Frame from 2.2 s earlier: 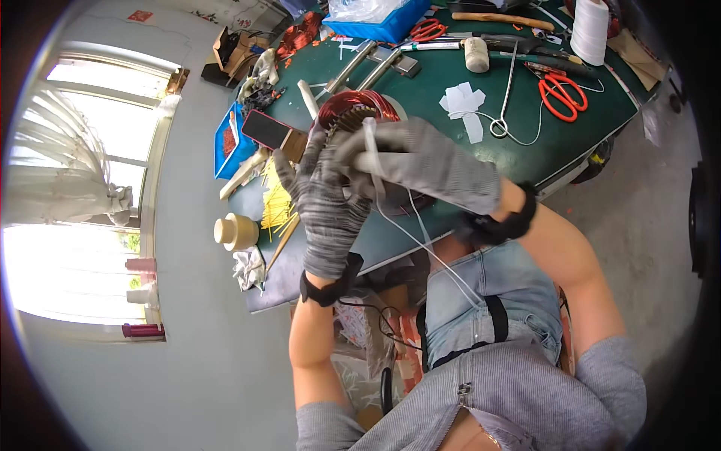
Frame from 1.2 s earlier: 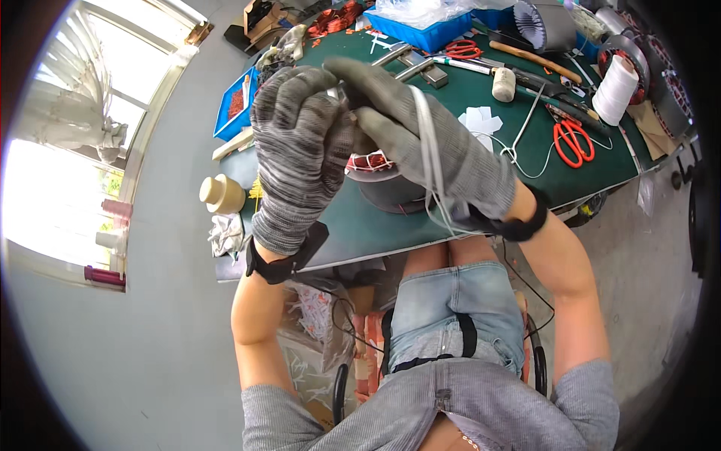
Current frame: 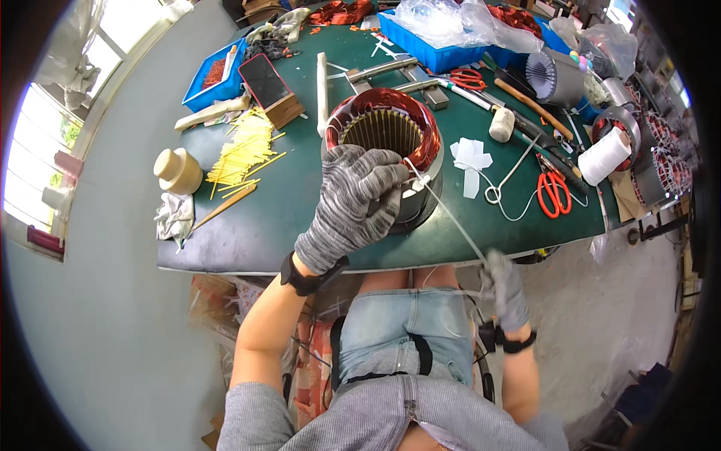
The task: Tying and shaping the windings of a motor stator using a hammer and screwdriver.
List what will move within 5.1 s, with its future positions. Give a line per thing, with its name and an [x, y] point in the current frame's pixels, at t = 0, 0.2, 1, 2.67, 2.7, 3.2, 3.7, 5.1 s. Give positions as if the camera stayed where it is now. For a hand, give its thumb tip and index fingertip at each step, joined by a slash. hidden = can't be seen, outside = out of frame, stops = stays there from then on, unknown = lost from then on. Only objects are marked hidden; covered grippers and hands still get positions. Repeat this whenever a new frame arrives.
white lacing cord: [451, 216] [448, 249] [474, 277] [479, 257] [482, 255] [484, 258] [472, 289] [433, 215]
white-headed mallet with green handle: [518, 135] [518, 135] [517, 130] [432, 59] [431, 75] [372, 7] [513, 131] [528, 146]
left hand: [389, 189]/[402, 176] [389, 192]/[406, 175] [419, 192]/[427, 166] [426, 198]/[433, 173] [427, 197]/[433, 173] [422, 196]/[429, 174] [399, 197]/[409, 177] [385, 182]/[391, 155]
right hand: [481, 270]/[480, 256] [501, 248]/[499, 231] [519, 134]/[522, 124] [472, 27]/[458, 18] [461, 46]/[455, 37] [387, 53]/[394, 43] [513, 130]/[512, 133] [469, 133]/[455, 135]

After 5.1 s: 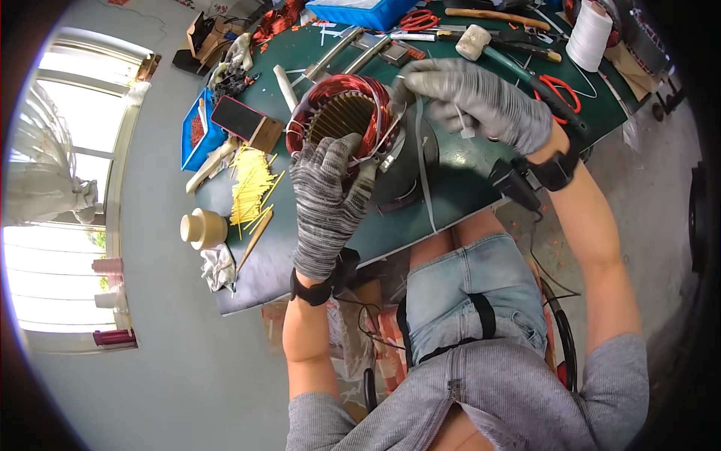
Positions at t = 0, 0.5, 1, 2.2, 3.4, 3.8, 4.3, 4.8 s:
white lacing cord: [425, 180] [408, 175] [405, 169] [449, 171] [406, 226] [440, 249] [398, 216] [406, 151]
left hand: [368, 166]/[359, 140] [369, 165]/[363, 129] [369, 163]/[362, 131] [362, 171]/[343, 135] [347, 180]/[346, 144] [378, 159]/[359, 142] [339, 165]/[329, 154] [363, 162]/[351, 142]
right hand: [421, 81]/[411, 89] [422, 158]/[396, 121] [424, 167]/[415, 120] [593, 218]/[594, 197] [383, 146]/[385, 125] [383, 205]/[368, 194] [387, 174]/[379, 190] [446, 141]/[422, 112]

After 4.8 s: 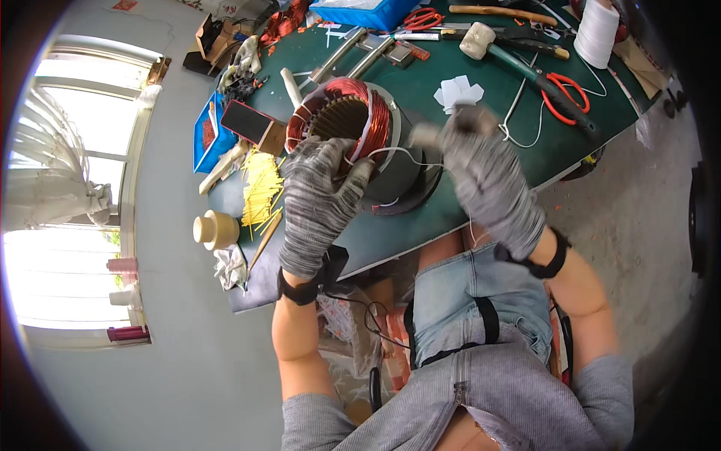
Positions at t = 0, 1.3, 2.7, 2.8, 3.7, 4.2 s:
motor stator with copper windings: [349, 133] [335, 140] [353, 134] [354, 132] [335, 134] [353, 135]
white lacing cord: [408, 156] [480, 207] [433, 202] [449, 220] [408, 229] [458, 184]
left hand: [368, 165]/[355, 146] [342, 169]/[329, 141] [365, 160]/[353, 130] [364, 161]/[355, 138] [351, 151]/[272, 113] [372, 163]/[360, 149]
right hand: [448, 145]/[423, 117] [645, 340]/[649, 332] [380, 112]/[352, 108] [439, 98]/[423, 73] [341, 162]/[336, 141] [532, 263]/[518, 247]

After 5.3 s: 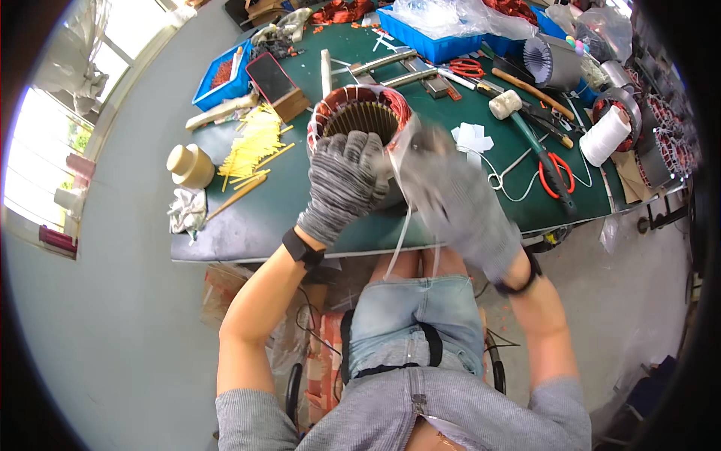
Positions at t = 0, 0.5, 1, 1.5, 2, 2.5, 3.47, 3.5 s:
motor stator with copper windings: [362, 130] [378, 120] [379, 124] [385, 121] [402, 107] [408, 128] [370, 129] [370, 129]
white lacing cord: [403, 225] [392, 239] [475, 227] [481, 221] [382, 225] [440, 244] [417, 229] [418, 234]
left hand: [380, 171]/[374, 141] [392, 162]/[386, 138] [392, 146]/[386, 127] [387, 151]/[385, 117] [396, 145]/[383, 91] [394, 165]/[403, 134] [417, 413]/[409, 370] [416, 414]/[409, 372]
right hand: [403, 189]/[392, 166] [423, 131]/[406, 143] [495, 176]/[483, 162] [415, 164]/[424, 139] [404, 157]/[395, 132] [582, 309]/[587, 302] [506, 142]/[478, 134] [504, 141]/[479, 135]

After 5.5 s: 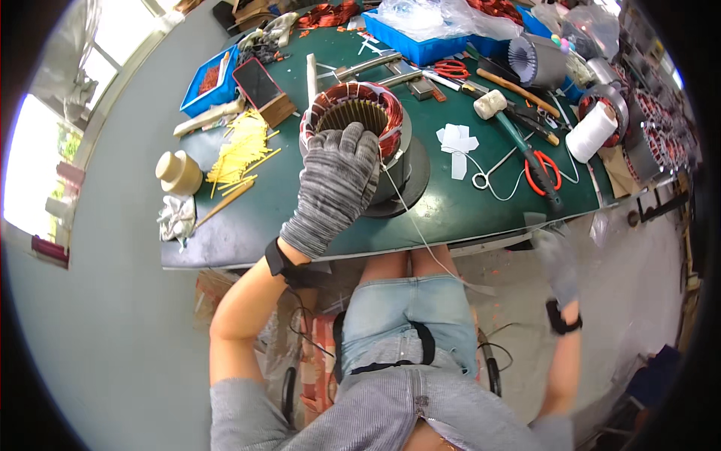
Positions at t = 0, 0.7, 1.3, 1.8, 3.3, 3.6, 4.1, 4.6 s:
motor stator with copper windings: [357, 133] [355, 130] [361, 127] [366, 128] [374, 126] [370, 131] [371, 115] [378, 123]
white lacing cord: [426, 242] [378, 192] [372, 181] [426, 168] [440, 225] [416, 224] [405, 245] [419, 232]
left hand: [370, 159]/[367, 137] [364, 159]/[364, 135] [362, 165]/[355, 145] [362, 157]/[358, 139] [365, 157]/[363, 133] [357, 169]/[355, 150] [358, 175]/[360, 157] [359, 168]/[367, 153]
right hand: [539, 253]/[538, 239] [388, 205]/[389, 199] [376, 147]/[375, 164] [448, 119]/[443, 102] [553, 322]/[560, 312] [490, 238]/[491, 220] [388, 192]/[370, 190] [410, 152]/[395, 175]

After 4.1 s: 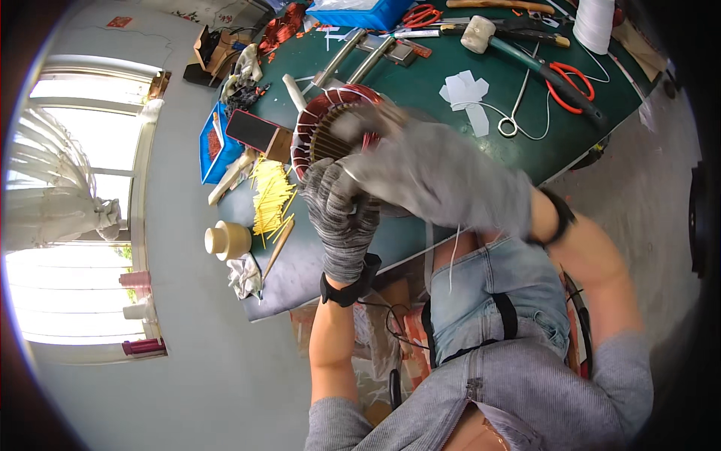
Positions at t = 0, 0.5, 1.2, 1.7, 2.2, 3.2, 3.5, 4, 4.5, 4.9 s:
motor stator with copper windings: [341, 135] [356, 138] [352, 138] [350, 144] [360, 139] [358, 138] [347, 133] [343, 135] [358, 137] [355, 133]
white lacing cord: [442, 250] [452, 233] [387, 179] [417, 219] [493, 188] [405, 186] [438, 239] [424, 251] [472, 179] [397, 150]
left hand: [373, 187]/[363, 171] [371, 179]/[368, 165] [375, 172]/[365, 149] [370, 168]/[282, 129] [374, 170]/[362, 153] [376, 176]/[372, 165] [372, 182]/[365, 173] [380, 184]/[373, 178] [381, 168]/[364, 152] [375, 164]/[364, 136]
right hand: [403, 202]/[385, 205] [406, 149]/[404, 179] [404, 176]/[379, 142] [400, 206]/[379, 183] [640, 227]/[638, 219] [442, 197]/[428, 209] [405, 176]/[380, 197] [382, 168]/[385, 192] [453, 80]/[445, 71] [423, 149]/[398, 128]

